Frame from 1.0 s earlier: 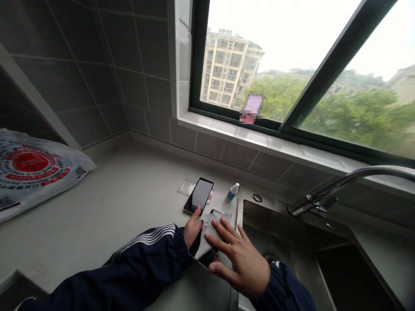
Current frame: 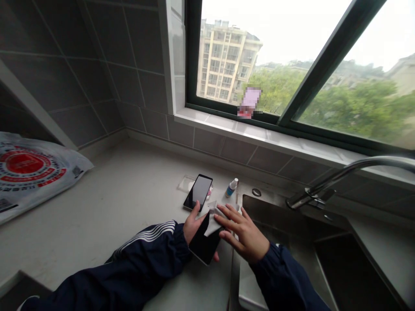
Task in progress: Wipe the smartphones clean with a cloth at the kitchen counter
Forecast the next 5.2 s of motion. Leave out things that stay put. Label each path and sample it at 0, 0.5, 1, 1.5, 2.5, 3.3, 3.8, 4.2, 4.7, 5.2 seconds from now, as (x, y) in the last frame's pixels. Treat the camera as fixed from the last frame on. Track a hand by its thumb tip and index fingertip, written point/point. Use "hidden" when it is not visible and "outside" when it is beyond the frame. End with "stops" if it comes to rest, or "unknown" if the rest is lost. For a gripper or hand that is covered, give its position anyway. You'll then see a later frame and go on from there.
lilac smartphone: (209, 238) (207, 227) (207, 230) (208, 228) (208, 227) (210, 241) (211, 233) (211, 242) stops
grey cleaning cloth: (219, 219) (205, 237) (215, 227) (211, 237) (209, 234) (213, 224) (208, 231) (214, 222) (214, 221) (216, 218)
right hand: (221, 234)/(214, 217) (197, 302)/(190, 258) (220, 240)/(213, 217) (211, 259)/(205, 231) (208, 254)/(202, 229) (211, 239)/(209, 215) (205, 254)/(201, 226) (213, 235)/(210, 213) (217, 229)/(213, 210) (220, 227)/(216, 208)

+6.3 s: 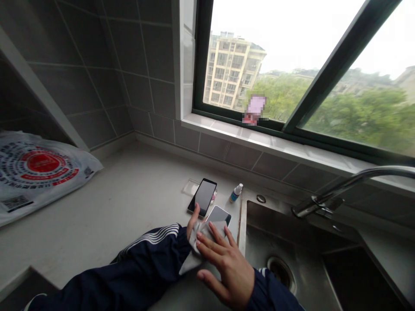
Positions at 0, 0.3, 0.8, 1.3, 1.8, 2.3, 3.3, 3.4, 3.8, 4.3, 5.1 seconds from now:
grey cleaning cloth: (204, 244) (203, 244) (204, 241) (212, 233) (203, 247) (203, 240) (204, 239) (206, 231) (219, 218) (206, 237) (209, 232)
left hand: (201, 205)/(227, 226) (199, 204)/(225, 224) (201, 204)/(231, 225) (204, 205)/(230, 216) (202, 206)/(232, 233) (202, 204)/(229, 224) (202, 205)/(226, 223) (202, 205)/(228, 219) (206, 207)/(233, 224) (203, 204)/(228, 220) (205, 205)/(233, 218)
right hand: (199, 276)/(194, 244) (199, 278)/(191, 248) (207, 262)/(197, 242) (214, 249)/(207, 227) (201, 274)/(193, 245) (204, 258)/(197, 234) (202, 262)/(195, 237) (207, 252)/(201, 230) (221, 230)/(217, 213) (202, 270)/(197, 240) (208, 261)/(203, 231)

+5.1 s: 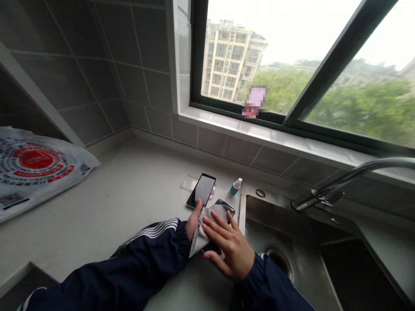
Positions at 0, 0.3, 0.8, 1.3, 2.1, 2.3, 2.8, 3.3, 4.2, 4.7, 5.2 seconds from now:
lilac smartphone: (216, 226) (214, 233) (212, 220) (212, 223) (215, 224) (218, 228) (217, 227) (217, 225) (219, 227) (216, 238) (215, 239)
grey cleaning cloth: (208, 226) (218, 216) (210, 223) (208, 226) (207, 231) (213, 225) (213, 227) (210, 228) (209, 236) (222, 213) (221, 219)
right hand: (207, 254)/(202, 226) (220, 230)/(216, 210) (211, 249)/(203, 227) (205, 257)/(202, 225) (202, 266)/(202, 229) (211, 260)/(209, 223) (207, 263)/(208, 223) (200, 267)/(201, 228) (200, 285)/(197, 241) (217, 238)/(220, 208) (213, 250)/(217, 217)

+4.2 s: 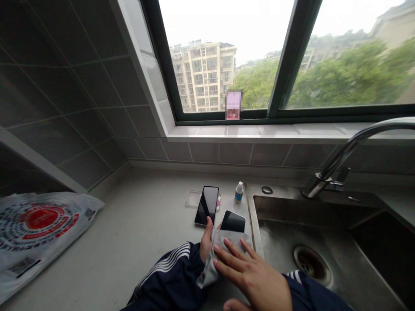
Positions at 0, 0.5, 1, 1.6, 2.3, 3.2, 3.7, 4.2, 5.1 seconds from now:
lilac smartphone: (230, 240) (229, 254) (229, 255) (228, 246) (229, 240) (229, 236) (227, 235) (225, 234) (225, 231)
grey cleaning cloth: (220, 254) (229, 225) (229, 232) (227, 236) (223, 245) (225, 246) (225, 253) (228, 265) (258, 236)
right hand: outside/(210, 263) (230, 253)/(226, 219) (228, 269)/(225, 230) (225, 266)/(221, 234) (225, 273)/(220, 243) (232, 267)/(223, 246) (233, 272)/(221, 256) (242, 283)/(226, 270) (271, 232)/(266, 229)

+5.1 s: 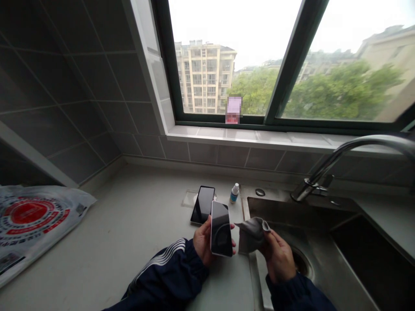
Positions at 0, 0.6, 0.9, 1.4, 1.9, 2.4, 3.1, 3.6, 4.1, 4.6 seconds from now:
lilac smartphone: (221, 229) (215, 228) (211, 226) (210, 225) (219, 231) (219, 228) (218, 232) (228, 242) (227, 248) (230, 245)
grey cleaning cloth: (252, 234) (249, 239) (248, 240) (246, 242) (248, 241) (256, 231) (254, 227) (231, 230) (226, 241) (229, 236)
left hand: (212, 215)/(230, 220) (206, 214)/(230, 225) (200, 212)/(224, 214) (205, 214)/(216, 208) (206, 213)/(225, 210) (208, 214)/(223, 211) (208, 215)/(231, 218) (217, 222)/(235, 224) (217, 221)/(241, 226) (217, 219)/(241, 223)
right hand: (264, 231)/(259, 228) (259, 232)/(254, 229) (258, 233)/(254, 229) (256, 234)/(251, 231) (258, 233)/(253, 230) (266, 225)/(262, 224) (273, 223)/(260, 215) (230, 270)/(223, 243) (236, 258)/(232, 233) (235, 259)/(232, 232)

